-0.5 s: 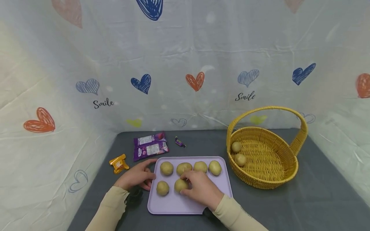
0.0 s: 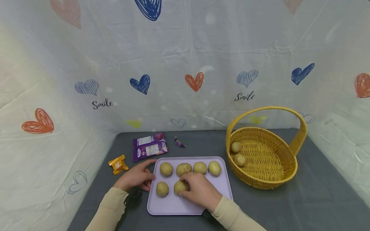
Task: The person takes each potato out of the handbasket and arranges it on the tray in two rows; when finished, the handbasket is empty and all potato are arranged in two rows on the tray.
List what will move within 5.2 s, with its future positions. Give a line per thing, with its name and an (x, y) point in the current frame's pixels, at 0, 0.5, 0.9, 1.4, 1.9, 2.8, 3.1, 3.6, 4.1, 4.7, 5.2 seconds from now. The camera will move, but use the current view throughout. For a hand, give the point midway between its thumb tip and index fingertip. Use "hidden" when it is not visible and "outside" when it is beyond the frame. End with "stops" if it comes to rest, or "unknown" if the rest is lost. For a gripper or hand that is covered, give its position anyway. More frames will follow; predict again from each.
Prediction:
round yellow-brown potato: (239, 160) (239, 160) (239, 160) (239, 160) (239, 160) (243, 158) (242, 155) (216, 168) (199, 184) (199, 187) (199, 187)
right hand: (179, 188) (179, 188) (187, 179) (236, 154) (238, 155) (241, 158) (240, 156) (215, 169) (198, 185) (197, 188) (197, 188)

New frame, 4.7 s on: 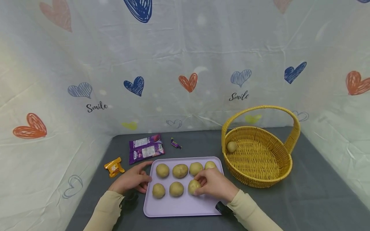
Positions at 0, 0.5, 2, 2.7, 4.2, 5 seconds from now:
round yellow-brown potato: (232, 147) (232, 147) (232, 147) (232, 147) (232, 151) (219, 174)
right hand: (193, 189) (193, 189) (208, 174) (233, 145) (230, 152) (217, 176)

